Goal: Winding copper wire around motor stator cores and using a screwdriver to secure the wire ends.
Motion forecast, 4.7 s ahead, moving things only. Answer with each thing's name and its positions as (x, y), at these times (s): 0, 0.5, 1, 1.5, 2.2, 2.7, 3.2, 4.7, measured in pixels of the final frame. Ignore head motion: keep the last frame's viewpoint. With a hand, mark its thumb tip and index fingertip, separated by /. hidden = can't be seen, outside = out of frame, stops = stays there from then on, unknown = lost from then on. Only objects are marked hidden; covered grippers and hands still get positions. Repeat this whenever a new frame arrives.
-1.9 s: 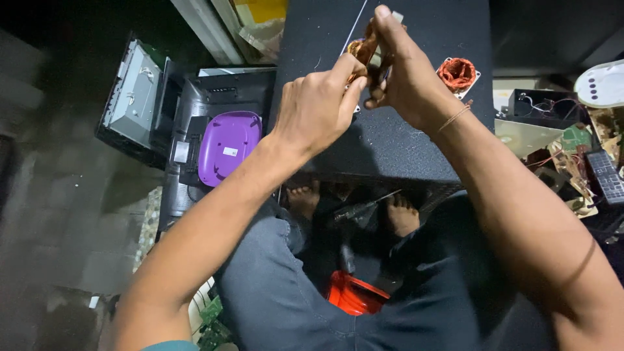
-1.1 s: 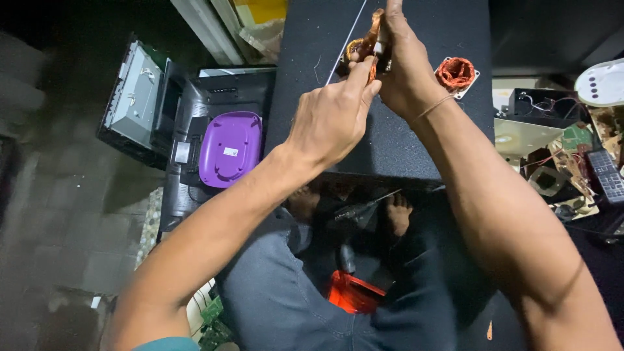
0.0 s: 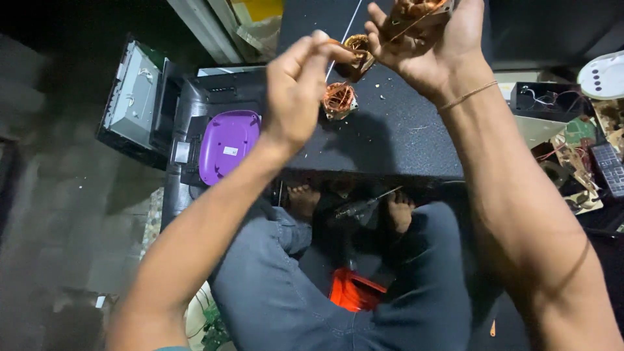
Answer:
copper-wound motor stator: (419, 14) (396, 29) (386, 30) (374, 28) (363, 22) (397, 24) (408, 14) (379, 41)
loop of copper wire: (331, 51) (328, 72) (330, 74) (333, 77) (339, 74) (387, 90) (418, 104) (306, 66)
left hand: (324, 41)/(351, 56) (339, 85)/(343, 55) (356, 71)/(353, 52) (357, 74)/(343, 60) (360, 72)/(345, 63) (415, 134)/(397, 130) (437, 158)/(387, 179) (329, 63)/(310, 44)
right hand: outside/(407, 1) outside/(377, 30) outside/(363, 47) outside/(347, 38) (365, 2)/(349, 23) outside/(382, 19) outside/(396, 13) outside/(350, 61)

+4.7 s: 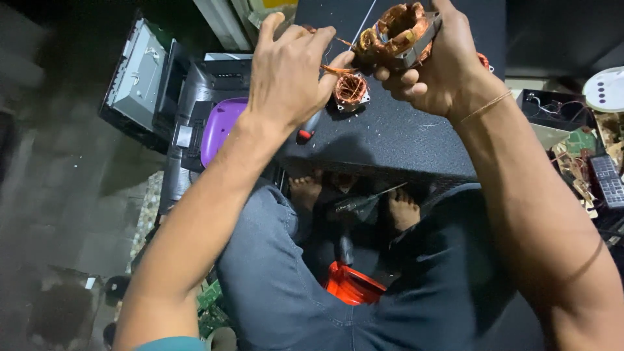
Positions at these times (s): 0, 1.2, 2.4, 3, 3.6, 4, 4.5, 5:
copper-wound motor stator: (404, 36) (393, 58) (383, 34) (415, 26) (427, 24) (444, 19) (405, 27) (389, 40)
loop of copper wire: (327, 57) (333, 87) (339, 69) (386, 41) (421, 86) (384, 59) (346, 57) (342, 54)
left hand: (350, 55)/(332, 34) (359, 107)/(369, 28) (351, 49)/(372, 46) (389, 55)/(385, 66) (436, 137)/(398, 138) (385, 84)/(371, 106) (358, 58)/(330, 83) (373, 70)/(375, 20)
right hand: outside/(371, 55) outside/(381, 91) (443, 1)/(382, 45) outside/(396, 32) outside/(418, 20) outside/(428, 11) outside/(381, 43) outside/(363, 55)

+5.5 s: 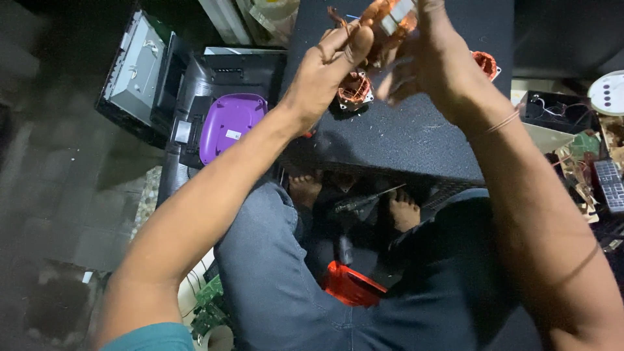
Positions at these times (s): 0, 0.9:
copper-wound motor stator: (389, 21) (432, 20)
loop of copper wire: (337, 29) (403, 53)
left hand: (357, 42)/(387, 27) (414, 92)/(402, 92)
right hand: outside/(369, 47) outside/(438, 8)

